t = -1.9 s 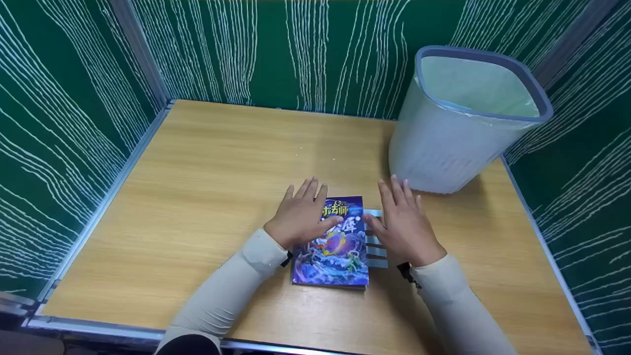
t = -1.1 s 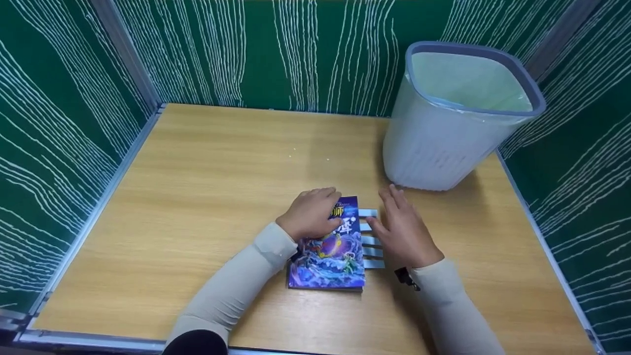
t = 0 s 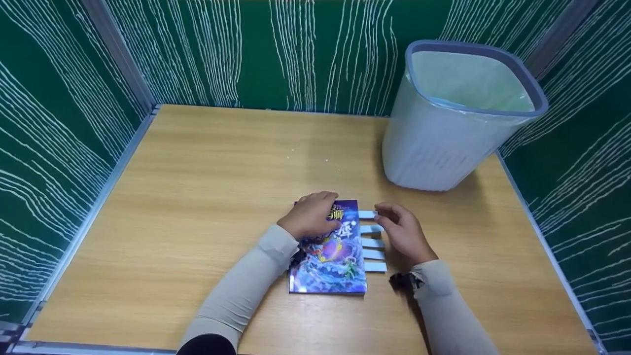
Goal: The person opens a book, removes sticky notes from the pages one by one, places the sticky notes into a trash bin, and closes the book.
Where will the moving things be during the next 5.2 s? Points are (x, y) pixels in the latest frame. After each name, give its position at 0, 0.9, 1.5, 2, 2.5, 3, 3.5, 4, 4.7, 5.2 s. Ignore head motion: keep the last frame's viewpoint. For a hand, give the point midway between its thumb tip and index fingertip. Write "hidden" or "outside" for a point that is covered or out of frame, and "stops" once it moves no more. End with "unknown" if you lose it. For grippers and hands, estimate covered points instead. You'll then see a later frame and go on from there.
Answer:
paperback book with purple cover: (328, 248) (328, 246) (327, 246) (328, 246) (327, 246) (328, 245) (326, 246) (326, 248) (320, 247) (307, 246)
left hand: (352, 206) (353, 205) (352, 205) (351, 205) (350, 205) (348, 202) (339, 200) (311, 197) (297, 197) (285, 197)

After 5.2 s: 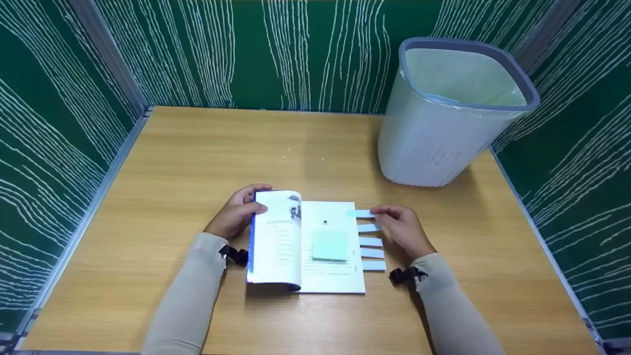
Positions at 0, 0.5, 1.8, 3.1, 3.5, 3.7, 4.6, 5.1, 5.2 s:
green square sticky note: (329, 245) (329, 245) (329, 245) (328, 238) (328, 238) (329, 236) (330, 230) stops
right hand: (387, 210) (386, 210) (361, 226) (349, 243) (351, 240) (352, 238) (357, 232) (361, 228) (361, 227)

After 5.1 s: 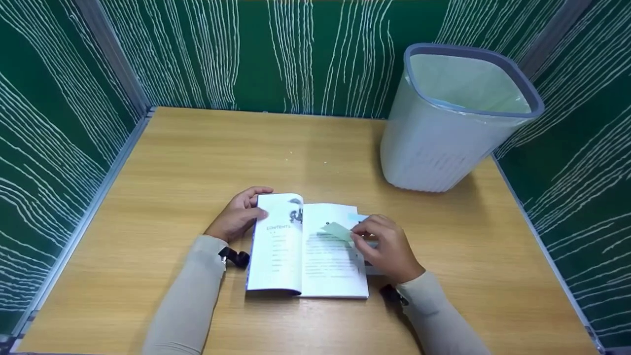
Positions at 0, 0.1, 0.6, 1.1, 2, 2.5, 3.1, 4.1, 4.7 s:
green square sticky note: (337, 232) (337, 232) (337, 230) (344, 225) (351, 210) (357, 202) (374, 186) (388, 169) (400, 154)
right hand: (364, 233) (365, 232) (364, 232) (371, 228) (380, 214) (387, 206) (405, 192) (420, 175) (433, 162)

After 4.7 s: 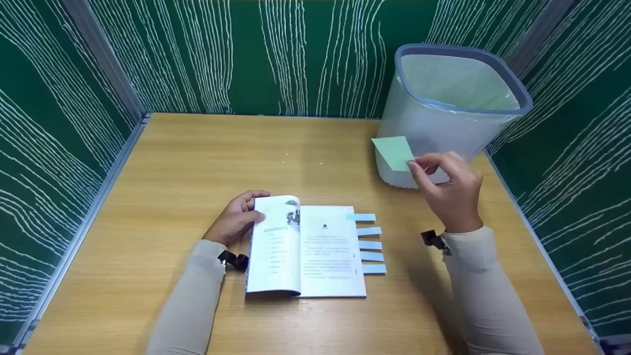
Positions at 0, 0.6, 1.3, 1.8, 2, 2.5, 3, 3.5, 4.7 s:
green square sticky note: (393, 154) (402, 136) (421, 109) (433, 95) (438, 88) (457, 79) (463, 74) (464, 74) hidden
right hand: (425, 161) (435, 144) (454, 117) (463, 104) (468, 98) (485, 89) (490, 85) (492, 84) (486, 87)

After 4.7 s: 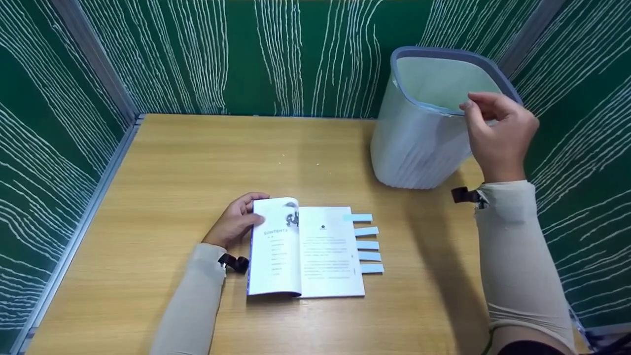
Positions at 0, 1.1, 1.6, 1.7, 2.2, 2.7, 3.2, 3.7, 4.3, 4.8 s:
right hand: (480, 94) (430, 137) (410, 166) (409, 169) (403, 179) (398, 186) (394, 192) (390, 199) (390, 206) (384, 212)

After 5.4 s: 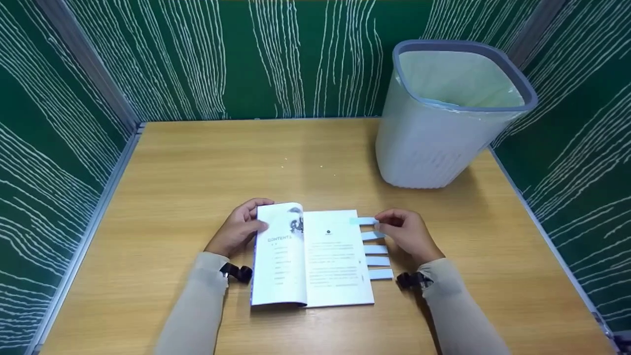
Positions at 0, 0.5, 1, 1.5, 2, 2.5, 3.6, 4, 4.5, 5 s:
light blue sticky tab: (364, 221) (364, 220) (364, 220) (364, 220) (363, 219) (364, 217) (365, 214) (365, 212) (367, 207) (372, 196)
right hand: (388, 220) (387, 221) (388, 220) (388, 219) (387, 217) (388, 216) (389, 215) (390, 213) (393, 208) (401, 200)

